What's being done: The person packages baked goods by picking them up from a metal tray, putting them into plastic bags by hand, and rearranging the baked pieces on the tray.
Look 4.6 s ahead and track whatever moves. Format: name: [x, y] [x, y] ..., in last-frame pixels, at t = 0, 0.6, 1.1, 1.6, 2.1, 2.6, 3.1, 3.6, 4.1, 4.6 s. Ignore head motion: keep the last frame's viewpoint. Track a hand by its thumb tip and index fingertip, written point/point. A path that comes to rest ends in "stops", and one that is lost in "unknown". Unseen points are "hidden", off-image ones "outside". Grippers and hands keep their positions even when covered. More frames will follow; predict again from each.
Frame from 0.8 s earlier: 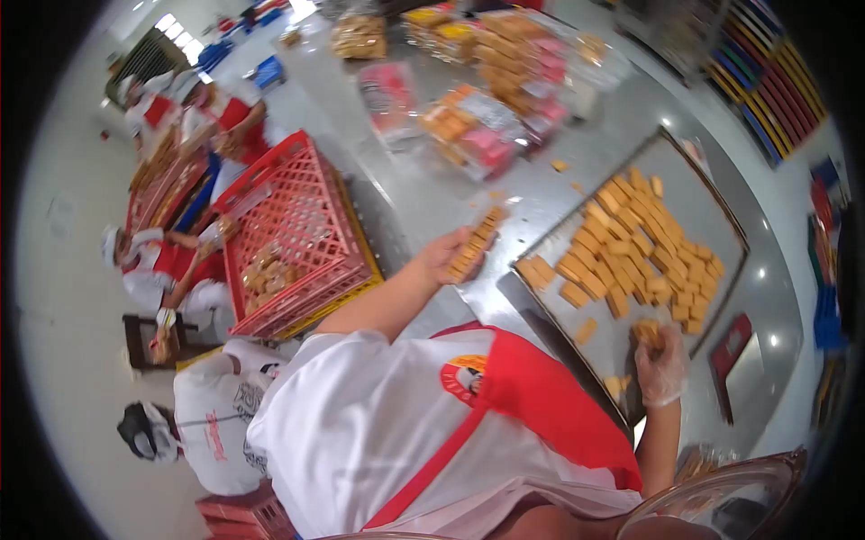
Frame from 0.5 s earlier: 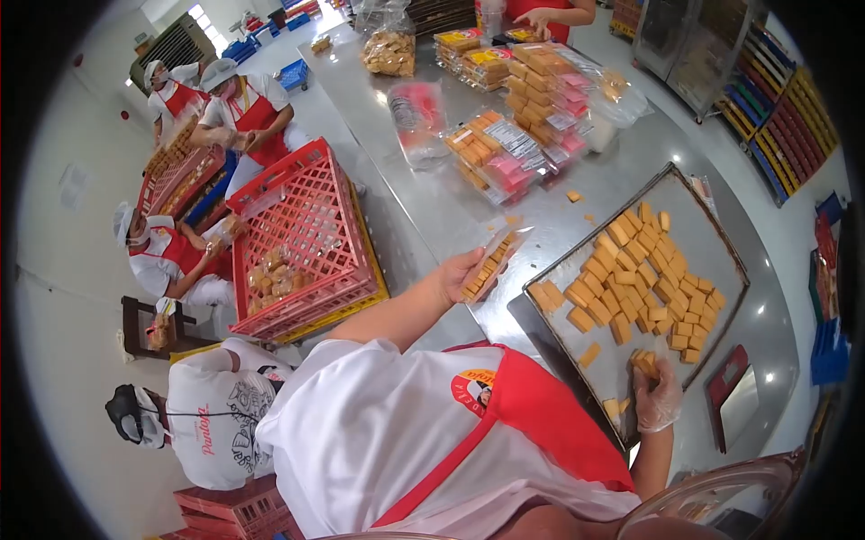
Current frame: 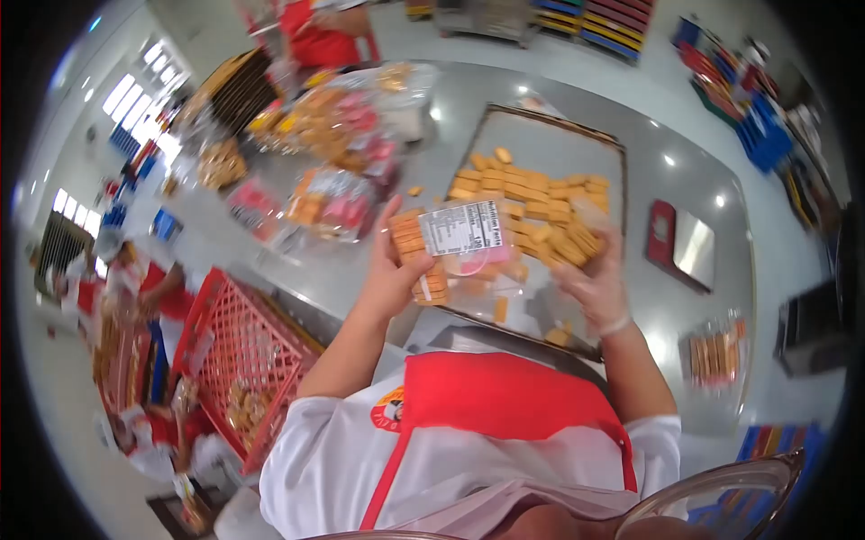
clear plastic biscuit bag with label: [453, 247] [475, 262] [490, 281] [492, 247] [417, 230] [349, 262] [355, 270] [354, 269] [351, 275] [378, 246]
stack of rectangular biscuits: [578, 243] [542, 266] hidden hidden hidden hidden hidden hidden hidden hidden
small stack of rectangular biscuits: hidden hidden hidden hidden [522, 241] [512, 246] [545, 278] [525, 260] [528, 276] [544, 274]
left hand: [434, 260]/[402, 200] [450, 278]/[419, 207] [464, 288]/[468, 251] [453, 223]/[482, 208] [385, 229]/[414, 205] [340, 266]/[357, 243] [348, 273]/[361, 252] [336, 282]/[355, 258] [344, 280]/[355, 259] [359, 262]/[377, 233]
right hand: [560, 271]/[581, 230] [543, 297]/[541, 246] [546, 303]/[517, 285] [501, 312]/[478, 292] [569, 260]/[573, 247] [538, 260]/[519, 248] [551, 284]/[555, 275] [519, 269]/[520, 249] [529, 285]/[523, 273] [547, 288]/[548, 261]

